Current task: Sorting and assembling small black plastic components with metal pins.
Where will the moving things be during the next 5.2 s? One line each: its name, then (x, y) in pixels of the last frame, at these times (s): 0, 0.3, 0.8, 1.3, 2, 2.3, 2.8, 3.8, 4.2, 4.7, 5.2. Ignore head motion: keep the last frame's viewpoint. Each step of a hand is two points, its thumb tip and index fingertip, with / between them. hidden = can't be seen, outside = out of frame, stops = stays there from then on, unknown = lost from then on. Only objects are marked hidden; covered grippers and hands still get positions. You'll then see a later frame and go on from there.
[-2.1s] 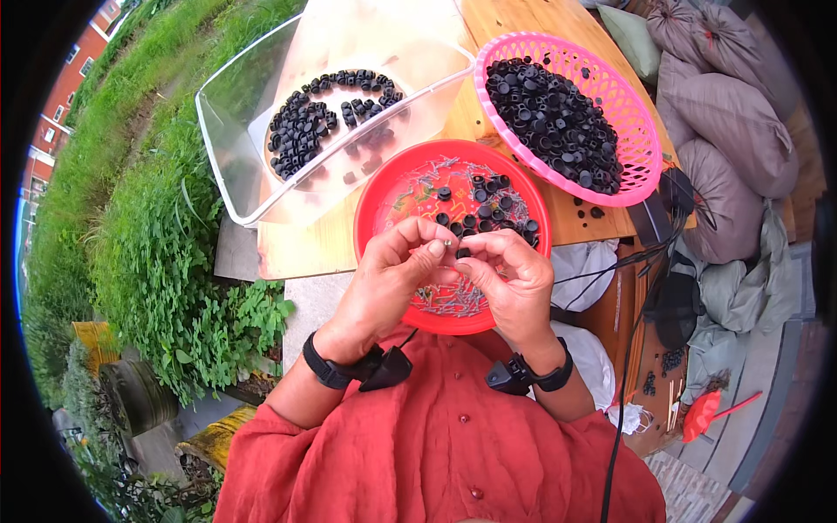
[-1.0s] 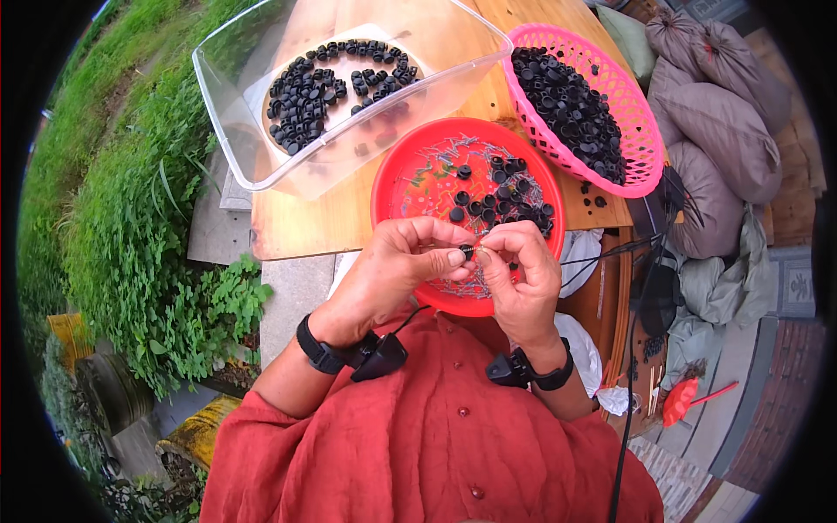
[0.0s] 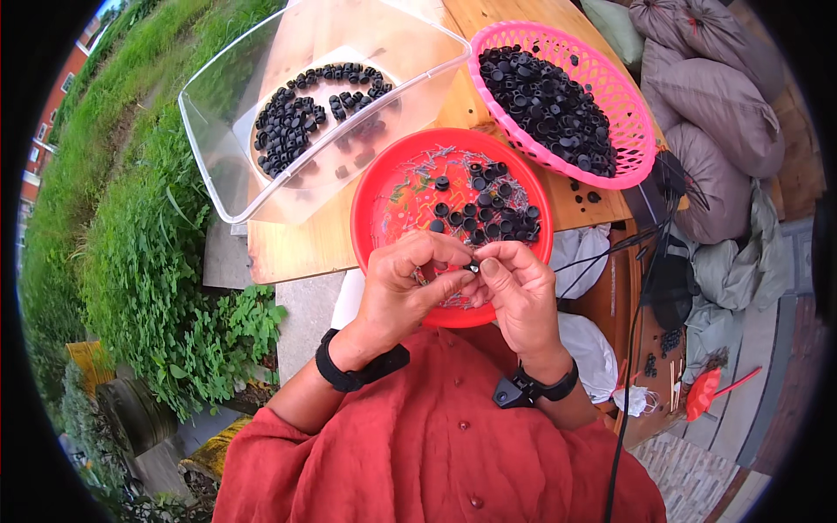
small black plastic cap: (475, 265) (483, 257) (480, 243) (463, 254) (445, 266) (446, 271) (449, 265) stops
round black plastic housing: (437, 226) (437, 226) (431, 222) (436, 247) (437, 264) (440, 268) (443, 262) (446, 259) (445, 260) (450, 264) (450, 266)
left hand: (464, 279)/(465, 264) (454, 252)/(450, 228) (431, 239)/(432, 216) (426, 255)/(436, 229) (431, 272)/(439, 251) (433, 277)/(443, 256) (438, 270)/(447, 251) (435, 264)/(445, 246) (430, 264)/(444, 242) (440, 270)/(449, 247) (437, 266)/(451, 248)
right hand: (486, 262)/(476, 252) (494, 255)/(490, 243) (488, 249)/(487, 231) (463, 265)/(467, 248) (449, 275)/(452, 266) (449, 277)/(454, 267) (450, 272)/(453, 260) (456, 271)/(461, 257) (462, 273)/(466, 257) (462, 276)/(464, 262) (455, 280)/(463, 266)

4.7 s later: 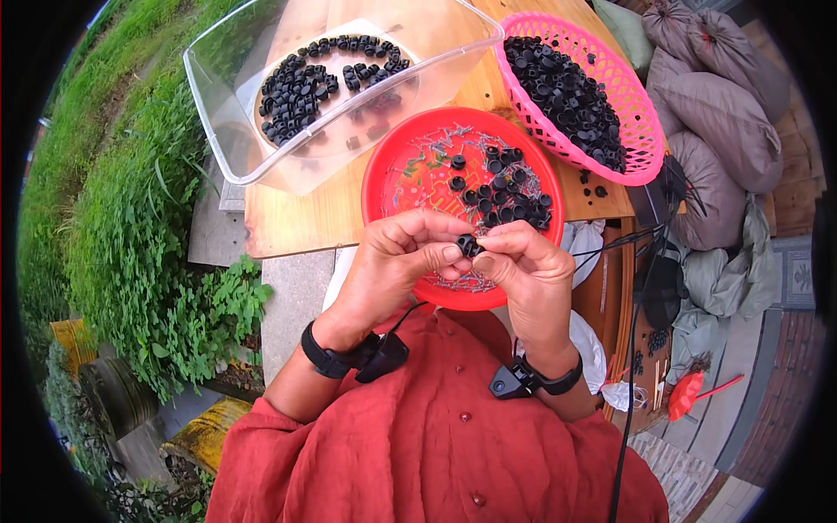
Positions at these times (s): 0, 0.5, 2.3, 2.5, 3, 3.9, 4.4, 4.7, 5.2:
small black plastic cap: (476, 248) (471, 248) (481, 263) (482, 262) (487, 257) (476, 247) (483, 258) stops
round black plastic housing: (467, 245) (466, 247) (477, 263) (478, 262) (483, 257) (469, 246) (472, 260) stops
left hand: (456, 249)/(466, 227) (453, 245)/(468, 228) (465, 268)/(489, 244) (471, 272)/(490, 243) (481, 267)/(493, 239) (474, 263)/(479, 236) (475, 270)/(476, 245) (472, 270)/(475, 246) (457, 266)/(465, 241)
right hand: (478, 258)/(482, 244) (470, 261)/(481, 247) (487, 270)/(496, 259) (487, 267)/(497, 246) (497, 264)/(508, 247) (504, 243)/(497, 234) (485, 268)/(488, 246) (489, 272)/(490, 251) (488, 274)/(497, 256)

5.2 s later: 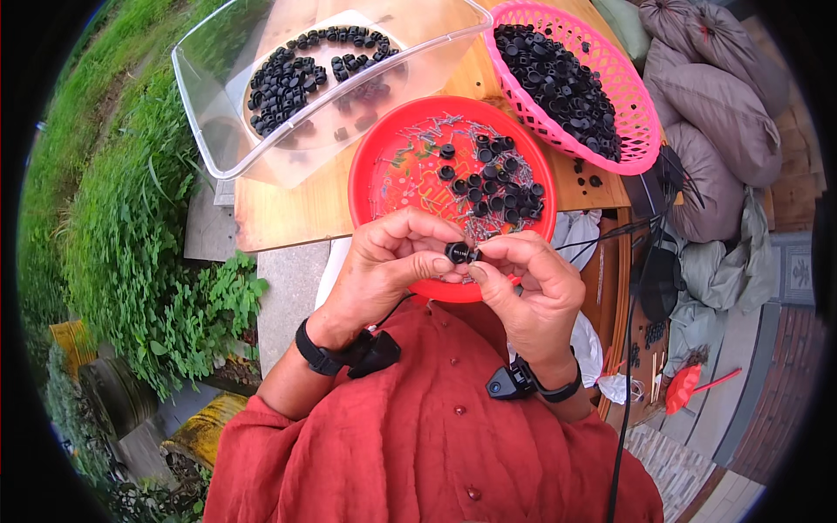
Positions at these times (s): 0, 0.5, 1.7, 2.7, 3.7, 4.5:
small black plastic cap: (473, 255) (471, 262) (468, 257) (463, 269) (472, 252) hidden
round black plastic housing: (458, 252) (458, 257) (462, 255) (459, 270) (469, 252) hidden
left hand: (446, 257)/(454, 232) (449, 261)/(456, 242) (469, 285)/(470, 237) (447, 274)/(465, 250) (479, 277)/(474, 234) (254, 118)/(236, 83)
right hand: (477, 266)/(486, 247) (473, 269)/(480, 252) (471, 266)/(487, 248) (468, 278)/(481, 266) (468, 266)/(491, 241) (485, 251)/(492, 222)

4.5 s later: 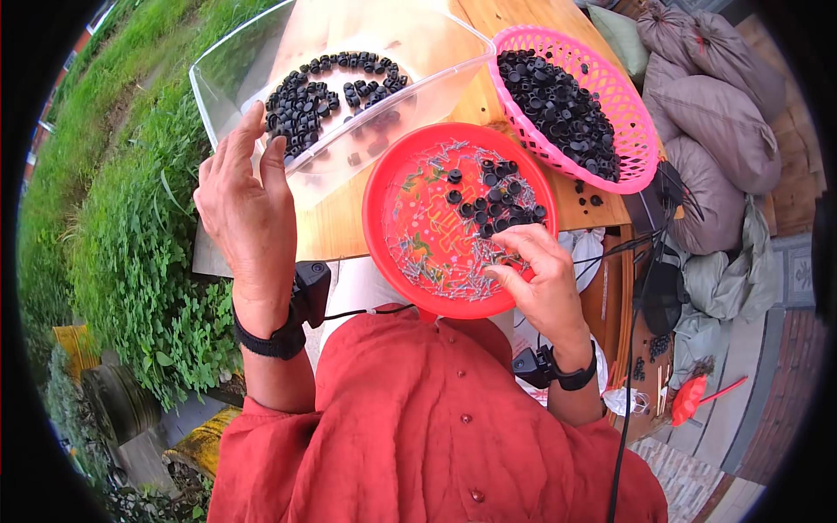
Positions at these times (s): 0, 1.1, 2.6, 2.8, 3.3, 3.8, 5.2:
small black plastic cap: hidden hidden hidden hidden (502, 231) (509, 246) (485, 250)
thin metal pin: hidden (530, 223) (471, 252) (470, 257) hidden hidden hidden
left hand: (277, 142)/(261, 108) (420, 230)/(422, 222) (468, 264)/(465, 262) (467, 261)/(465, 260) (447, 249)/(441, 227) (429, 254)/(434, 239) (467, 257)/(474, 239)
right hand: (492, 269)/(499, 242) (533, 234)/(536, 213) (477, 254)/(477, 239) (475, 257)/(479, 258) (497, 236)/(509, 231) (520, 245)/(512, 233) (497, 251)/(486, 238)

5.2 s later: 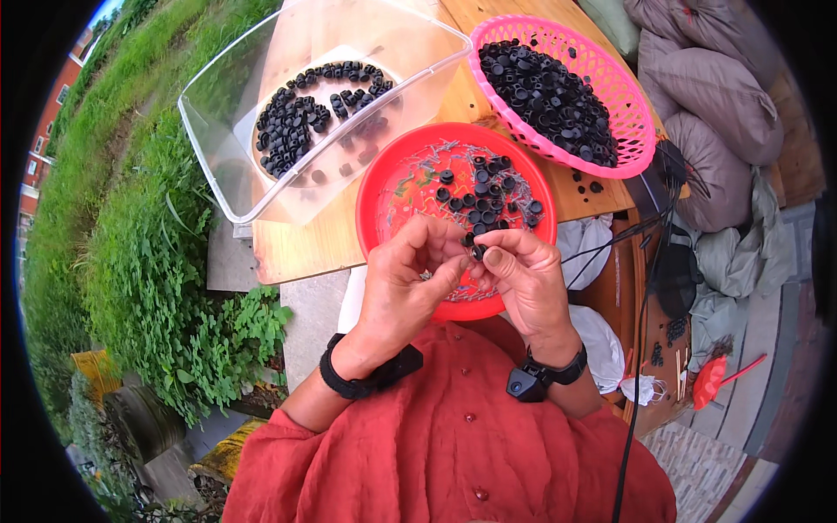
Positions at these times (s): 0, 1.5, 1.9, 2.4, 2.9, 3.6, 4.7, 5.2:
small black plastic cap: (479, 251) (487, 268) (525, 250) (505, 260) (483, 270) (484, 273) (476, 288) (476, 295)
round black plastic housing: (469, 239) (469, 239) (461, 237) (481, 256) (476, 268) (476, 271) (470, 286) (471, 293)
left hand: (460, 260)/(466, 241) (471, 272)/(473, 251) (457, 249)/(458, 221) (479, 271)/(483, 243) (470, 282)/(472, 255) (467, 282)/(471, 257) (458, 286)/(458, 252) (462, 294)/(464, 269)
right hand: (490, 251)/(479, 238) (495, 268)/(492, 254) (531, 254)/(530, 241) (507, 267)/(513, 252) (491, 276)/(492, 262) (487, 283)/(488, 267) (482, 293)/(487, 282) (475, 299)/(491, 283)

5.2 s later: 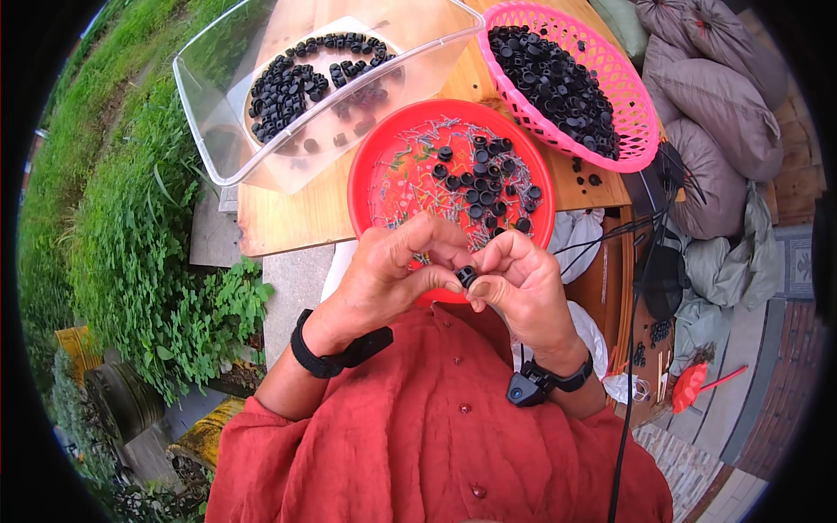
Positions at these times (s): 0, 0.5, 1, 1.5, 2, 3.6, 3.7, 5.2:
small black plastic cap: (469, 277) (462, 270) (458, 263) (446, 257) (438, 237) hidden hidden hidden
round black plastic housing: (464, 275) (457, 267) (452, 262) (439, 257) (432, 236) hidden hidden hidden
left hand: (454, 275)/(459, 249) (452, 278)/(458, 244) (450, 278)/(454, 225) (440, 273)/(445, 240) (433, 253)/(437, 216) (420, 217)/(425, 188) (421, 222)/(425, 196) (431, 244)/(439, 231)
right hand: (468, 280)/(486, 266) (464, 273)/(478, 254) (493, 266)/(482, 242) (480, 272)/(469, 253) (466, 271)/(466, 249) (489, 224)/(493, 218) (491, 222)/(495, 216) (489, 242)/(493, 228)

